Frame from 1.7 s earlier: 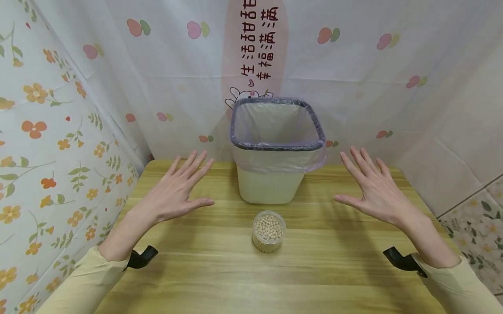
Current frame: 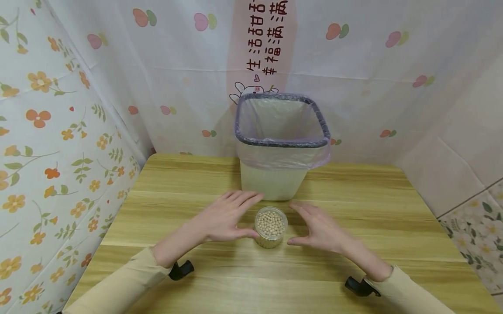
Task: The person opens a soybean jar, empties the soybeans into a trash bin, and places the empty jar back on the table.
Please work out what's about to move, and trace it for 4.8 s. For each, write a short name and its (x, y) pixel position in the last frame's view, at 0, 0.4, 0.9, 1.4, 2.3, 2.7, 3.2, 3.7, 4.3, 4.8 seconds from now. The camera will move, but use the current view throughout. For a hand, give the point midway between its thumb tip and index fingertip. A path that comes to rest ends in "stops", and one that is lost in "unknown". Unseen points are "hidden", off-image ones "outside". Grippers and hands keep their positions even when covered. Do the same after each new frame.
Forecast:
clear plastic jar: (270, 230) (270, 230) (271, 230) (274, 226) (279, 227) (282, 227) (280, 222) (281, 217) (280, 227) (282, 216)
round clear plastic lid: (270, 222) (270, 222) (271, 223) (275, 220) (280, 220) (283, 220) (281, 216) (282, 212) (281, 222) (283, 209)
yellow soybeans: (270, 227) (270, 227) (271, 226) (275, 222) (279, 222) (282, 222) (281, 218) (282, 212) (280, 224) (283, 211)
right hand: (291, 224) (279, 232) (271, 230) (275, 225) (280, 228) (280, 228) (277, 221) (279, 215) (277, 227) (279, 213)

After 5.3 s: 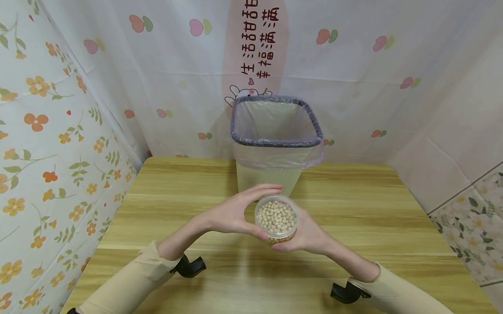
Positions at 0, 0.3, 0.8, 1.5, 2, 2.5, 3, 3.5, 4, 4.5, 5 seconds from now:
clear plastic jar: (277, 222) (276, 224) (275, 212) (275, 221) (275, 214) (276, 210) (292, 213) (300, 212) (304, 211) (306, 210) (311, 205)
round clear plastic lid: (277, 216) (275, 218) (275, 206) (275, 214) (275, 207) (272, 202) (242, 208) (243, 227) (240, 241) stops
yellow soybeans: (277, 219) (275, 219) (275, 208) (275, 217) (275, 210) (276, 207) (292, 211) (300, 210) (304, 209) (306, 207) (311, 203)
left hand: (279, 214) (281, 218) (281, 206) (278, 209) (279, 209) (277, 200) (247, 207) (246, 228) (243, 240) (241, 244) (230, 179)
right hand: (273, 223) (271, 224) (273, 212) (271, 221) (272, 213) (272, 213) (288, 214) (297, 213) (301, 212) (302, 211) (306, 207)

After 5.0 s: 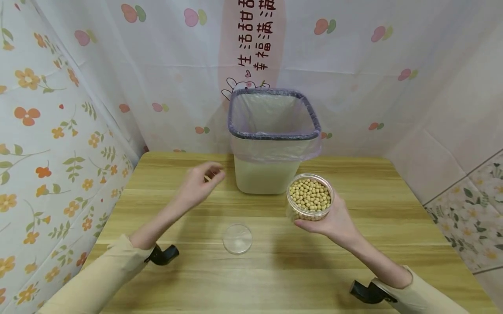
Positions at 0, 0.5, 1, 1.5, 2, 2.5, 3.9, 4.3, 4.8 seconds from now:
clear plastic jar: (309, 199) (317, 194) (325, 187) (353, 148) (350, 111) (324, 96) (286, 105) stops
yellow soybeans: (309, 196) (317, 193) (327, 185) (353, 148) (350, 111) (324, 97) (284, 106) stops
left hand: (228, 173) (227, 127) (235, 123) stops
right hand: (304, 201) (311, 197) (320, 188) (347, 145) (347, 109) (320, 98) (285, 110) (287, 109) (290, 109)

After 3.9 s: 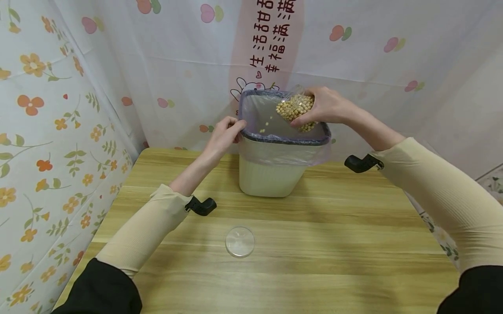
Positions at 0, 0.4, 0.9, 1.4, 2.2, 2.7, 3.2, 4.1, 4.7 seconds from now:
clear plastic jar: (299, 109) (301, 108) (303, 108) (303, 107) (306, 107) stops
right hand: (297, 114) (299, 113) (303, 113) (301, 108) (305, 108) stops

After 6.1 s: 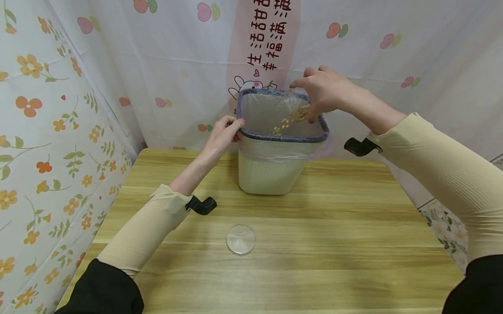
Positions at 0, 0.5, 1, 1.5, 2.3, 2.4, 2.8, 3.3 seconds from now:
clear plastic jar: (303, 102) (298, 103) (297, 102) (296, 101) (308, 79) (313, 81) (331, 107) (315, 185)
right hand: (303, 103) (302, 100) (299, 90) (293, 91) (309, 82) (316, 84) (332, 114) (315, 189)

